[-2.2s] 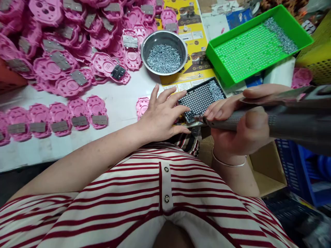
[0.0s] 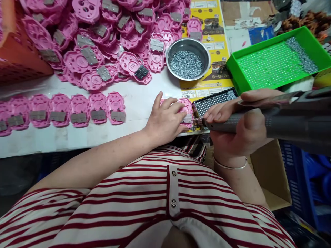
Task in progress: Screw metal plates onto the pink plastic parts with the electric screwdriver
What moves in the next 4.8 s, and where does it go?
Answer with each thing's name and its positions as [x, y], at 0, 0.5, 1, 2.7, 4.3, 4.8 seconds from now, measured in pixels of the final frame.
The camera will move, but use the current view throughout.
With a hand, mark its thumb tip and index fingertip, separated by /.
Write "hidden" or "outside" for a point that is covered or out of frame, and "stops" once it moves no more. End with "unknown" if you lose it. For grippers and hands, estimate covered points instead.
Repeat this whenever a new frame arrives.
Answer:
grey electric screwdriver: [274, 123] hidden hidden [326, 135] hidden [300, 125]

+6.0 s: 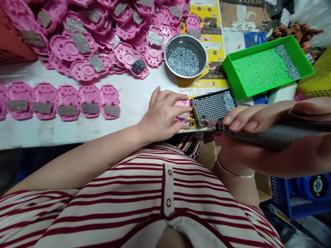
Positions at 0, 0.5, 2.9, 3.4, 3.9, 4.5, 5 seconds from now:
grey electric screwdriver: [291, 125] [296, 129] [256, 117] [261, 134] [251, 135] [268, 131] [280, 129]
pink plastic part with metal plate: [159, 104] [159, 104] hidden hidden [159, 110] [160, 110] [167, 114]
left hand: [191, 125]/[191, 111] [191, 129]/[188, 127] [177, 122]/[178, 104] [180, 120]/[179, 104] [163, 116]/[162, 114] [160, 114]/[162, 113] [168, 120]/[168, 116]

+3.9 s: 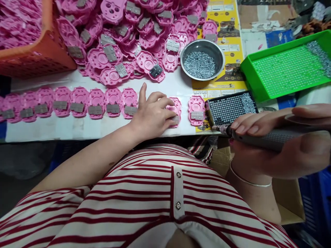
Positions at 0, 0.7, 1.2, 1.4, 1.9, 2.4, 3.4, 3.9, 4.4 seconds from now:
grey electric screwdriver: [279, 138] [301, 135] [317, 133] [318, 128] [312, 122] [279, 128] [259, 109] [251, 102] hidden
pink plastic part with metal plate: [173, 112] [174, 112] [180, 116] stops
left hand: [176, 118]/[175, 117] [173, 116]/[176, 115] [182, 122]/[181, 119] stops

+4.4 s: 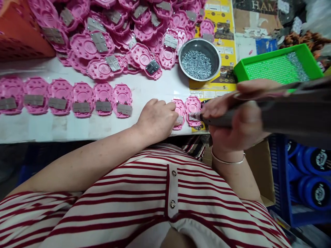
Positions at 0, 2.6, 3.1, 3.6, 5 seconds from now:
grey electric screwdriver: hidden [252, 122] [252, 129] [252, 139] [248, 127]
left hand: [178, 119]/[171, 119] [178, 125]/[173, 119] [181, 129]/[181, 126] [177, 132]/[181, 111] [177, 126]/[174, 118]

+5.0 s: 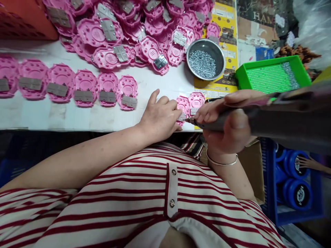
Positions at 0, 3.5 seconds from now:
grey electric screwdriver: [264, 118] [239, 111]
right hand: [231, 115]/[222, 95] [200, 107]/[190, 106]

